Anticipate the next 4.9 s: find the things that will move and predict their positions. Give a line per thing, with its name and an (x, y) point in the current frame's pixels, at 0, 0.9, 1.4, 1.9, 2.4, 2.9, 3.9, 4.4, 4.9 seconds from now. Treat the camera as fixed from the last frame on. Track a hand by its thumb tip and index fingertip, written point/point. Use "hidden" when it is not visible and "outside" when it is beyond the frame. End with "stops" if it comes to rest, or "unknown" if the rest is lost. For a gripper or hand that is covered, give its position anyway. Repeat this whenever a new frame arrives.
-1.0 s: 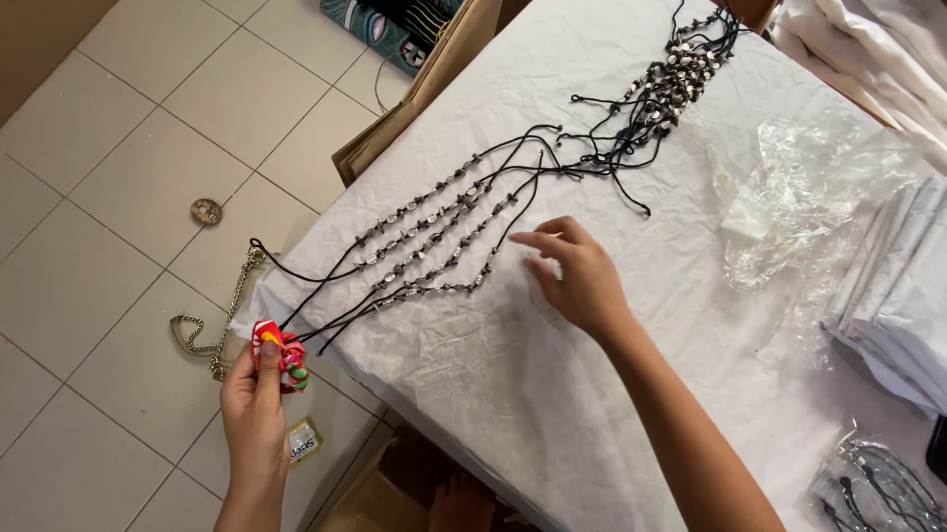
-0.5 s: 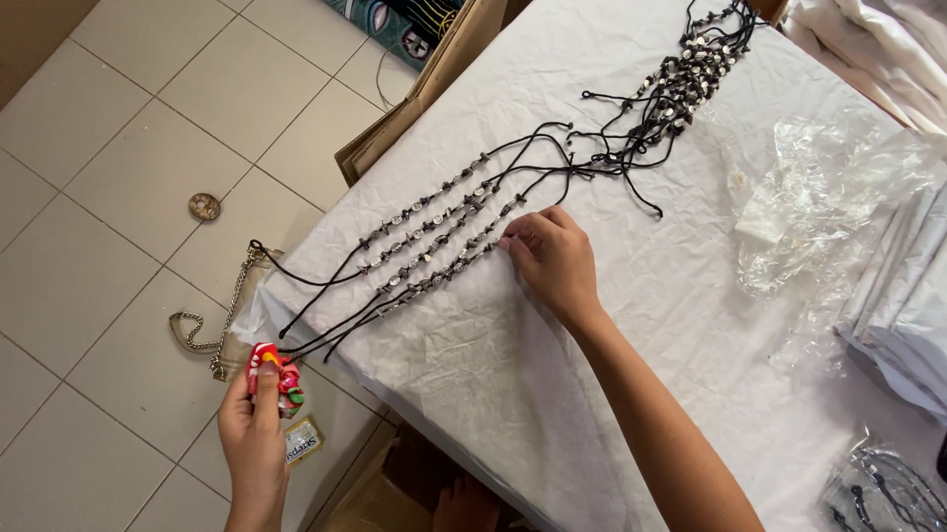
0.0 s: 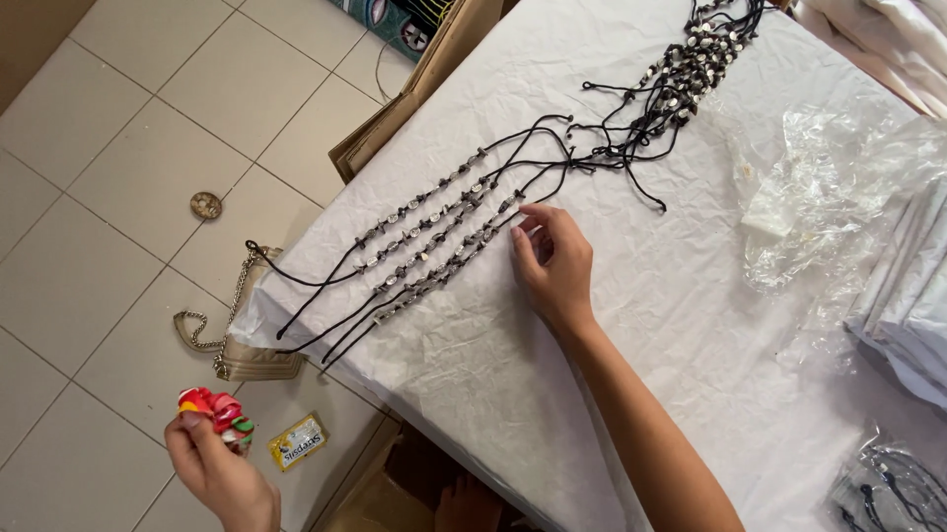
red multicolored charm: (218, 417) (652, 256) (658, 245) (675, 268) (669, 304) (696, 327) (675, 408) (729, 486) (730, 491)
black cord with silver beads: hidden hidden (682, 120) (702, 133) (709, 144) (689, 155) (683, 236) (686, 258) (700, 298)
left hand: (193, 420)/(206, 424) (543, 344)/(545, 312) (545, 344)/(549, 321) (646, 252)/(669, 208) (642, 218)/(686, 187) (644, 202)/(666, 180) (663, 244)/(684, 246) (631, 226)/(674, 203) (667, 294)/(714, 274)
right hand: (518, 231)/(519, 214) (630, 234)/(635, 218) (650, 232)/(653, 232) (662, 243)/(664, 246) (655, 277)/(656, 282) (694, 299)/(690, 304) (667, 380)/(652, 392) (726, 451)/(706, 467) (724, 449)/(705, 472)

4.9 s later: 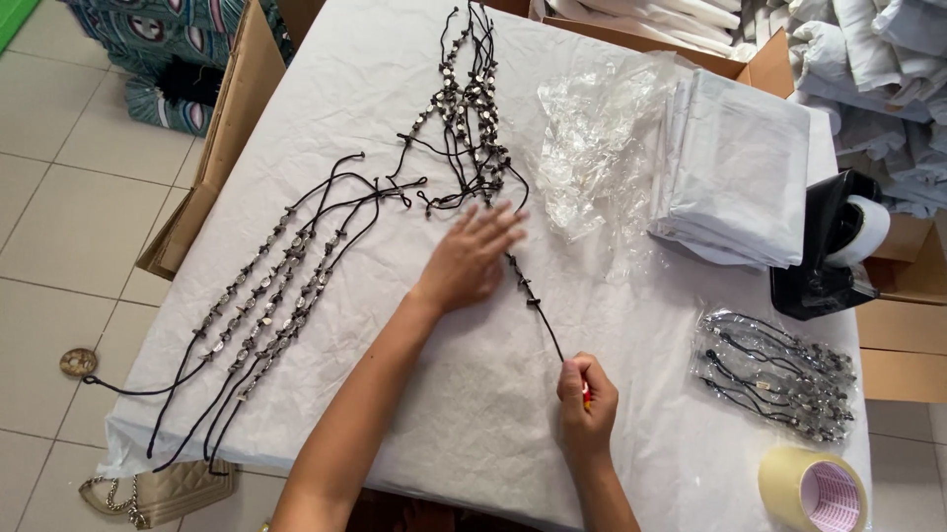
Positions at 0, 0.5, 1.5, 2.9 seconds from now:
red multicolored charm: (587, 396) (669, 443) (711, 383) (588, 351)
black cord with silver beads: (507, 251) (508, 259) (514, 327) (503, 347)
left hand: (497, 259)/(522, 228) (508, 246)/(519, 221) (459, 326)/(456, 317) (554, 350)/(569, 350)
right hand: (571, 364)/(567, 390) (645, 401)/(634, 425) (704, 348)/(695, 364) (607, 367)/(600, 355)

